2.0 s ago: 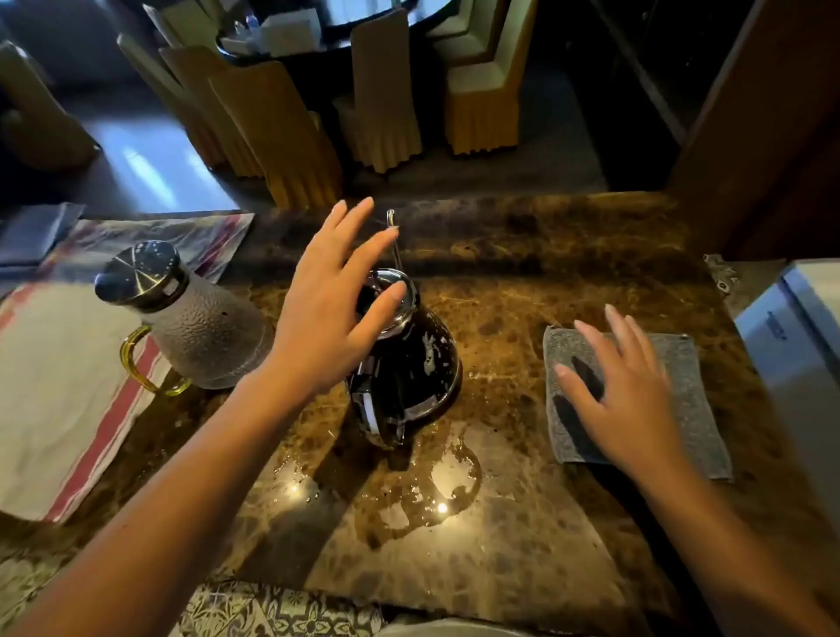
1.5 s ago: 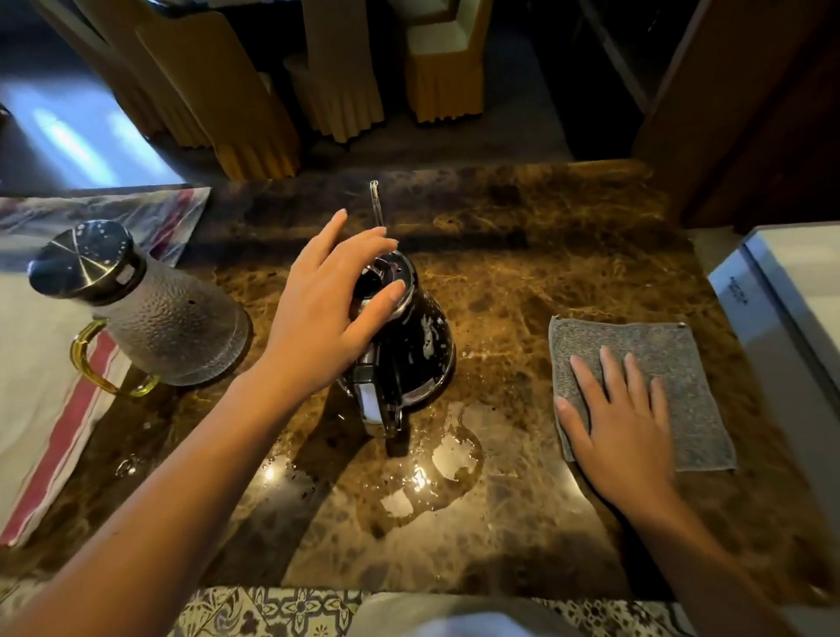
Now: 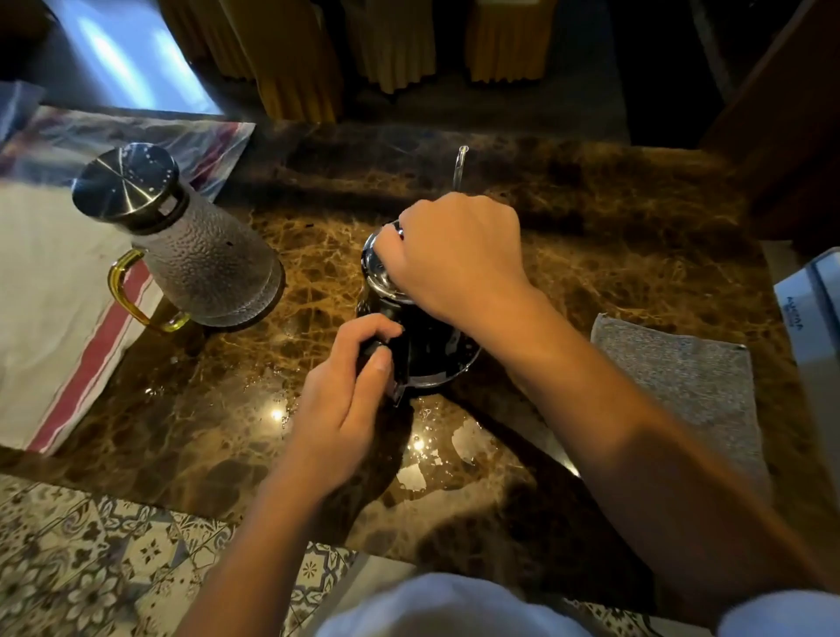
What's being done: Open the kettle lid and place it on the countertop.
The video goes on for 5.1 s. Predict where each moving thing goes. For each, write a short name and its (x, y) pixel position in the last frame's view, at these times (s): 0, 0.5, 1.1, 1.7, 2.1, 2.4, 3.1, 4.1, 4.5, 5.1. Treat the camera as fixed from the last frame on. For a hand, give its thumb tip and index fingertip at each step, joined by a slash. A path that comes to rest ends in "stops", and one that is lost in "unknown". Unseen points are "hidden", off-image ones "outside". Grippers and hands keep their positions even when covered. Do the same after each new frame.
black gooseneck kettle: (423, 328) (419, 313) (419, 313) (419, 311) (418, 309) (414, 312) (383, 311) stops
small chrome kettle lid with black knob: (398, 260) (429, 232) (529, 399) (524, 449) stops
textured glass pitcher with yellow handle: (203, 257) (203, 257) (203, 257) (203, 257) (203, 257) (203, 257) (203, 257) (205, 279) (205, 271) (196, 246)
flat round steel pitcher lid: (127, 185) (127, 185) (127, 185) (127, 185) (127, 185) (127, 185) (127, 185) (112, 186) (94, 165) (290, 231)
left hand: (379, 352)/(396, 325) (361, 337)/(379, 320) (356, 318)/(364, 309) (354, 319)/(368, 309) (358, 321)/(368, 313) (363, 332)/(374, 316) (88, 286)/(89, 254) (96, 261)/(120, 249) (112, 262)/(125, 254) (111, 260)/(129, 253)
right hand: (386, 214)/(423, 261) (417, 184)/(439, 231) (536, 400)/(543, 431) (517, 441)/(537, 470) (513, 436)/(532, 462) (526, 394)/(545, 424) (137, 194)/(142, 149) (68, 204)/(69, 159) (54, 187)/(57, 137) (288, 130)/(243, 116)

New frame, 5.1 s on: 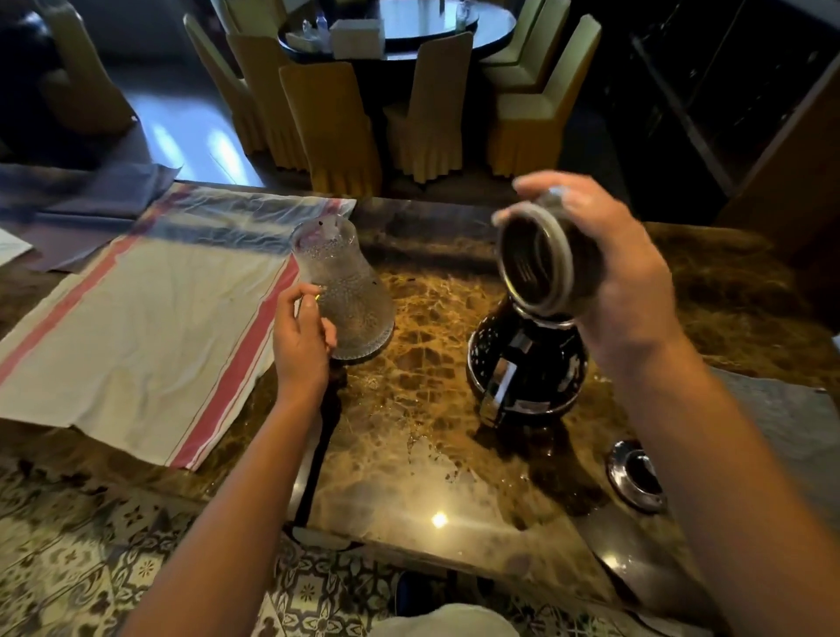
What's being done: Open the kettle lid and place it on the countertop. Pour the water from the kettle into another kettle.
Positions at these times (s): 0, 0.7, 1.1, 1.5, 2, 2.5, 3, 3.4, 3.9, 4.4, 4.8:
black gooseneck kettle: (529, 355) (529, 355) (529, 355) (529, 355) (521, 337) (498, 320) (483, 306) (480, 308) (483, 312) (486, 315) (489, 316)
textured glass pitcher with yellow handle: (343, 289) (343, 294) (348, 299) (352, 301) (348, 303) (346, 303) (338, 301) (328, 318) (337, 302) (362, 268) (362, 264)
flat round steel pitcher lid: (547, 256) (558, 501) (547, 481) (561, 496) stops
left hand: (304, 293)/(319, 287) (306, 292)/(318, 298) (300, 298)/(312, 301) (298, 299)/(312, 300) (297, 295)/(316, 303) (298, 300)/(318, 301) (285, 307)/(319, 349) (286, 288)/(292, 325) (338, 226)/(318, 250) (404, 198)/(363, 211) (419, 204)/(365, 212)
right hand: (573, 191)/(521, 183) (525, 500)/(547, 460) (511, 478)/(546, 452) (505, 419)/(525, 401) (516, 347)/(490, 370) (525, 322)/(516, 354) (485, 312)/(485, 350) (506, 312)/(490, 348) (508, 319)/(491, 364) (510, 319)/(499, 369) (512, 318)/(502, 370)

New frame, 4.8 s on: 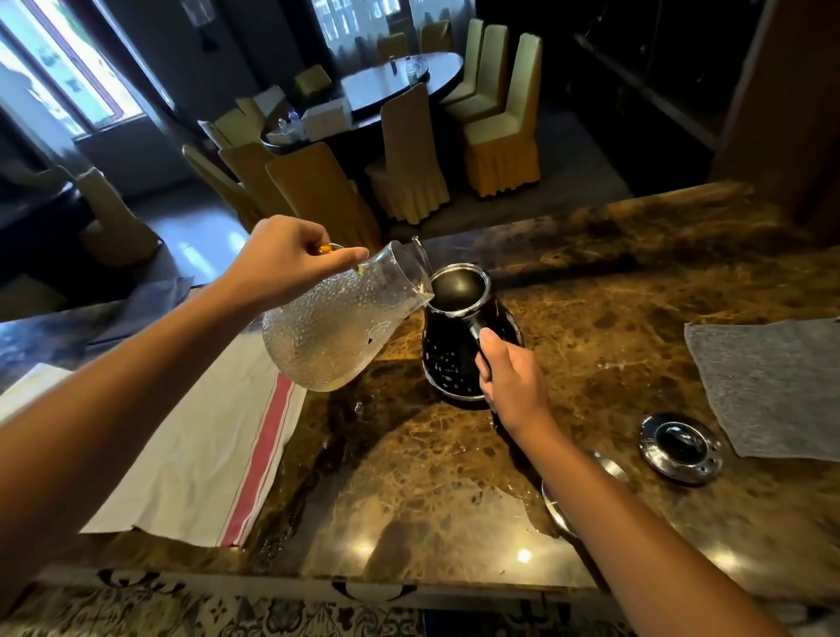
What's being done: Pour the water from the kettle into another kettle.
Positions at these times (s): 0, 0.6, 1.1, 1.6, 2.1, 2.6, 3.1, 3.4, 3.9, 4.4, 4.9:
textured glass pitcher with yellow handle: (344, 318) (344, 301) (345, 292) (347, 290) (351, 284) (351, 289) (352, 291) (352, 288) (353, 285) stops
left hand: (367, 255)/(325, 274) (383, 243)/(335, 251) (387, 239)/(368, 234) (393, 234)/(372, 233) (402, 228)/(391, 230) (398, 232)/(384, 232) (397, 233)/(382, 233) (405, 229)/(394, 228) (411, 235)/(398, 233) (413, 237)/(398, 236) (419, 237)/(406, 232)
right hand: (481, 331)/(493, 380) (480, 330)/(490, 378) (480, 331)/(491, 377) (480, 331)/(490, 379) (479, 331)/(487, 378) (478, 330)/(488, 377) (479, 332)/(492, 377) (479, 331)/(484, 379) (480, 330)/(481, 377) (479, 331)/(475, 376) (477, 331)/(490, 379)

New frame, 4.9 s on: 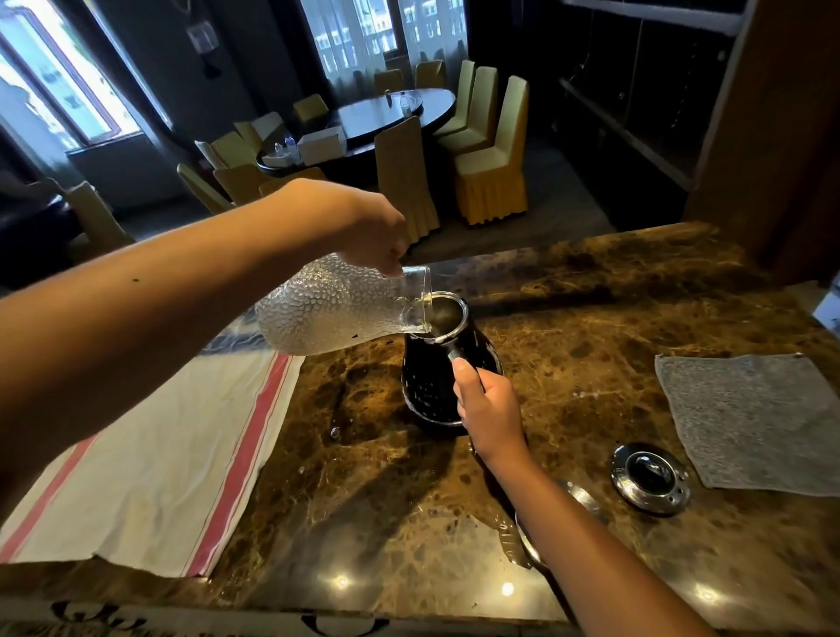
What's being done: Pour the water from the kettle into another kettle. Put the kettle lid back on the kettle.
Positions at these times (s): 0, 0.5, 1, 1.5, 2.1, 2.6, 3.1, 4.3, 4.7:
black gooseneck kettle: (448, 360) (448, 359) (448, 360) (447, 359) (428, 360) (388, 356) (371, 358) (396, 359) (391, 355)
textured glass pitcher with yellow handle: (337, 305) (338, 305) (343, 303) (337, 309) (339, 344) (278, 363) (281, 368) (283, 390) (290, 386)
left hand: (400, 266)/(388, 261) (403, 264)/(392, 258) (410, 265)/(398, 258) (402, 269)/(386, 266) (345, 280)/(317, 304) (253, 365)/(244, 386) (256, 369)/(271, 391) (266, 394)/(269, 446) (266, 404)/(271, 438)
right hand: (454, 358)/(466, 406) (456, 358)/(457, 405) (455, 359)/(465, 405) (455, 357)/(468, 406) (458, 360)/(469, 407) (465, 359)/(467, 399) (466, 357)/(454, 395) (488, 342)/(471, 383) (539, 446)/(574, 440)

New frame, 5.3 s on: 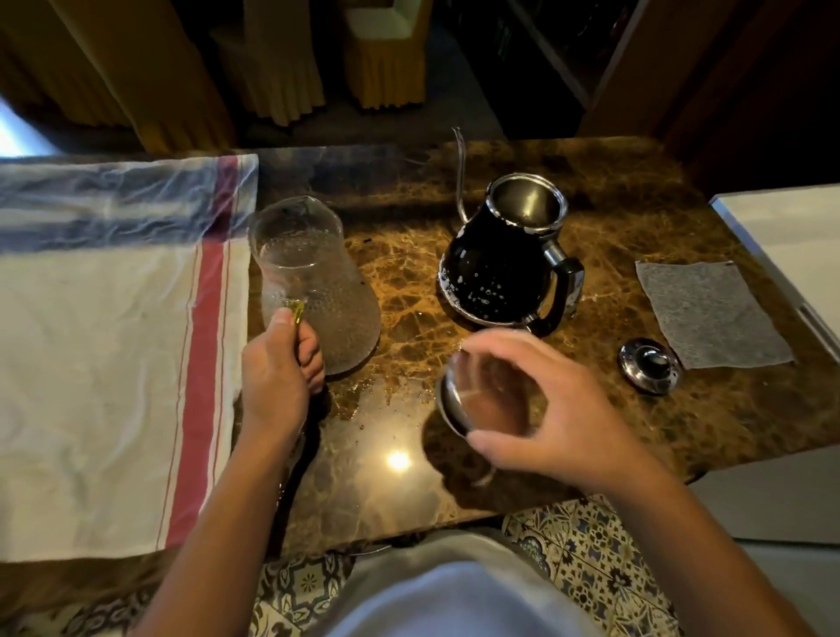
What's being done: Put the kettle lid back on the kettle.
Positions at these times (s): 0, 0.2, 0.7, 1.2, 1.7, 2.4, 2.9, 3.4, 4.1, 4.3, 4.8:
black gooseneck kettle: (505, 256) (505, 256) (505, 256) (505, 256) (505, 256) (509, 269) (524, 268) (564, 264) (564, 262) (556, 261) (538, 266)
small chrome kettle lid with black knob: (650, 365) (650, 365) (650, 365) (650, 365) (650, 365) (650, 365) (650, 365) (646, 367) (674, 237) (603, 196) (536, 217)
textured glass pitcher with yellow handle: (318, 289) (318, 291) (324, 309) (322, 312) (318, 299) (316, 280) (319, 276) stops
flat round steel pitcher lid: (486, 394) (374, 223) (293, 219) (290, 231) (292, 206) stops
left hand: (282, 304)/(308, 358) (281, 302)/(309, 356) (282, 308)/(304, 353) (281, 308)/(308, 355) (280, 343)/(316, 347) (274, 317)/(300, 327) (311, 318)/(296, 313) (552, 314)/(534, 277) (571, 320)/(559, 275) (568, 319)/(566, 275) (565, 317)/(552, 276)
right hand: (466, 439)/(459, 342) (352, 275)/(377, 163) (272, 264)/(272, 182) (260, 261)/(263, 211) (547, 226)/(556, 227) (550, 263)/(530, 317) (556, 271)/(527, 315) (637, 355)/(639, 339) (685, 216)/(682, 246) (604, 168)/(607, 201) (511, 201)/(535, 211)

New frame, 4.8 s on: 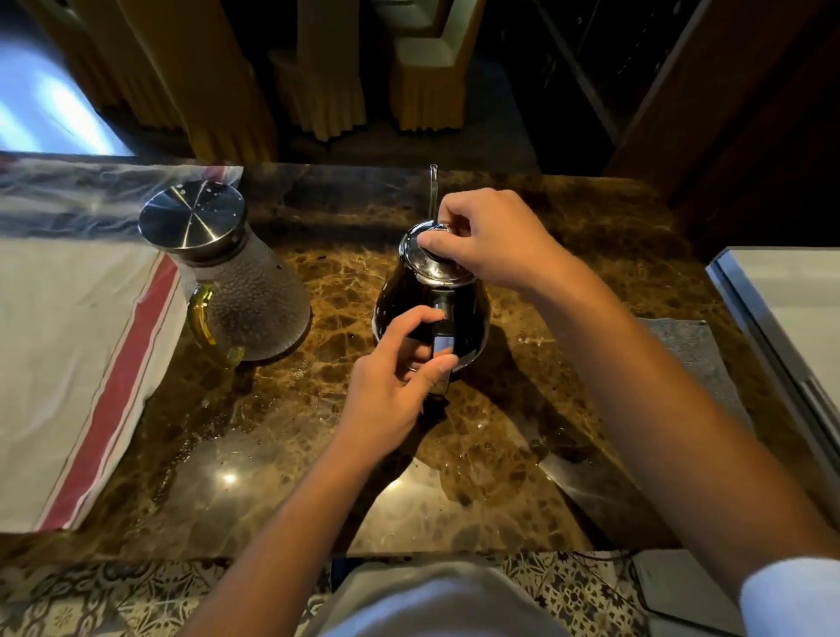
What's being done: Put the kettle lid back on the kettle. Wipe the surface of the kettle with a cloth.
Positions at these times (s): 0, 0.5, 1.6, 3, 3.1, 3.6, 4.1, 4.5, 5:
black gooseneck kettle: (432, 302) (457, 306) (476, 305) stops
small chrome kettle lid with black knob: (438, 252) (448, 255) (486, 254) stops
small gray cloth: (692, 365) (692, 365) (615, 339) (470, 289) (466, 300) (472, 317) (470, 346) (471, 308) (467, 294)
left hand: (449, 358)/(441, 314) (456, 360)/(448, 313) (493, 236)/(486, 223) (469, 224)/(470, 222) (468, 225)/(470, 224) (470, 226)/(473, 225) (468, 226)/(471, 226) (461, 233)/(468, 230) (481, 261)/(473, 220)
right hand: (416, 233)/(444, 246) (430, 244)/(447, 229) (659, 334)/(651, 328) (490, 262)/(494, 254) (480, 284)/(489, 259) (483, 286)/(498, 291) (465, 361)/(475, 324) (480, 315)/(476, 301) (479, 309)/(484, 284)

